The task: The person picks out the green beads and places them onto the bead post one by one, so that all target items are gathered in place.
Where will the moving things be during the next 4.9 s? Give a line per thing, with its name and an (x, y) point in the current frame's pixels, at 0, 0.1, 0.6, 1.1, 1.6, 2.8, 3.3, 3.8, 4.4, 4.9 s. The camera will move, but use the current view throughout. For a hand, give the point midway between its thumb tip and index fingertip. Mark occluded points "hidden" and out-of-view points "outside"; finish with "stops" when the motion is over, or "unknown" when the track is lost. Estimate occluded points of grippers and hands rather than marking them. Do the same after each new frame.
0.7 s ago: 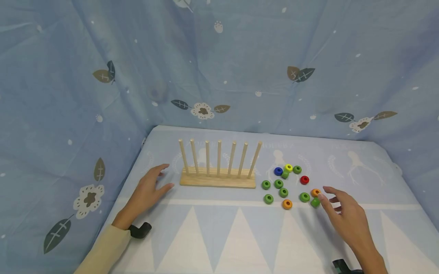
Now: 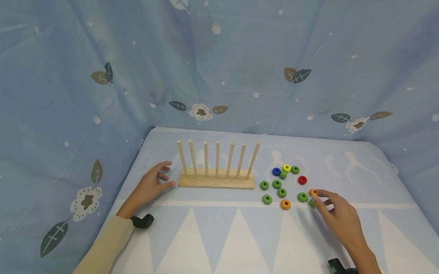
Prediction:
left hand: (171, 172) (172, 173) (176, 174) (179, 176) stops
right hand: (313, 196) (313, 196) (313, 197) (312, 196) (312, 195) (311, 201) (314, 204) (313, 206) (311, 206) (315, 201)

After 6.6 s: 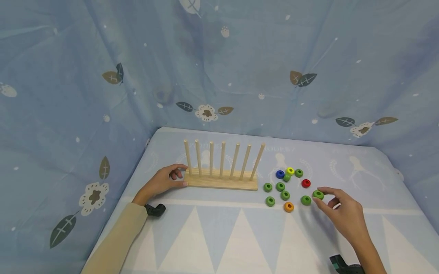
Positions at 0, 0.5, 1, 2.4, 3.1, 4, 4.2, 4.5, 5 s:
green wooden bead: (318, 195) (318, 192) (315, 189) (306, 180) (300, 173) (295, 165) (293, 164) (291, 163) (288, 159)
right hand: (315, 196) (315, 194) (312, 190) (303, 180) (297, 174) (292, 167) (290, 166) (289, 164) (285, 160)

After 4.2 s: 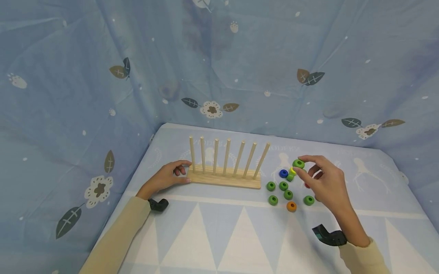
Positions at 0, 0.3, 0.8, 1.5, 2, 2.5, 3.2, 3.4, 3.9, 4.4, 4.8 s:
green wooden bead: (298, 164) (296, 162) (293, 159) (288, 153) (284, 148) (280, 145) (274, 141) (272, 141) (270, 142) (265, 152) (254, 177)
right hand: (295, 165) (294, 163) (290, 160) (286, 154) (281, 149) (277, 146) (271, 143) (269, 142) (267, 143) (266, 145) (271, 147)

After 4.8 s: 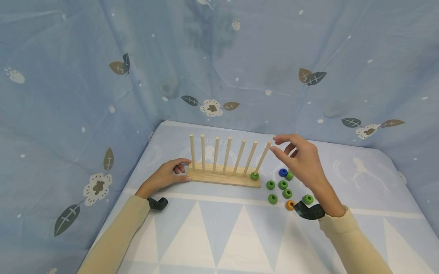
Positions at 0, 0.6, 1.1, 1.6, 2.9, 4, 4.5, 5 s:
right hand: (272, 146) (283, 156) (292, 166) (298, 176) (309, 191) (308, 200) stops

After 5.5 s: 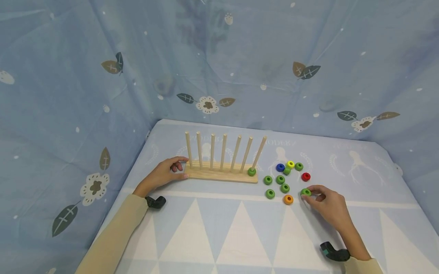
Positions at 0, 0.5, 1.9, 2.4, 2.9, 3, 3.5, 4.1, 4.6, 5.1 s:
green wooden bead: (306, 193) (307, 191) (305, 184) (304, 182) (302, 179) (302, 179) (301, 177) (301, 175) (301, 172) (300, 170)
right hand: (304, 195) (306, 193) (303, 187) (303, 183) (301, 181) (301, 181) (300, 178) (299, 176) (299, 174) (298, 172)

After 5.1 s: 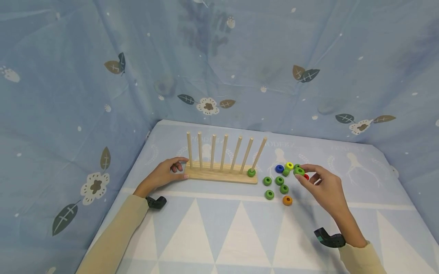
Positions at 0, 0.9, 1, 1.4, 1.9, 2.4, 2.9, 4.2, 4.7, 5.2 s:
green wooden bead: (299, 171) (295, 167) (295, 166) (294, 163) (290, 159) (289, 157) (287, 156) (282, 144) (279, 141) (275, 139)
right hand: (297, 173) (294, 168) (293, 168) (292, 165) (289, 161) (288, 159) (286, 157) (280, 146) (278, 143) (273, 141)

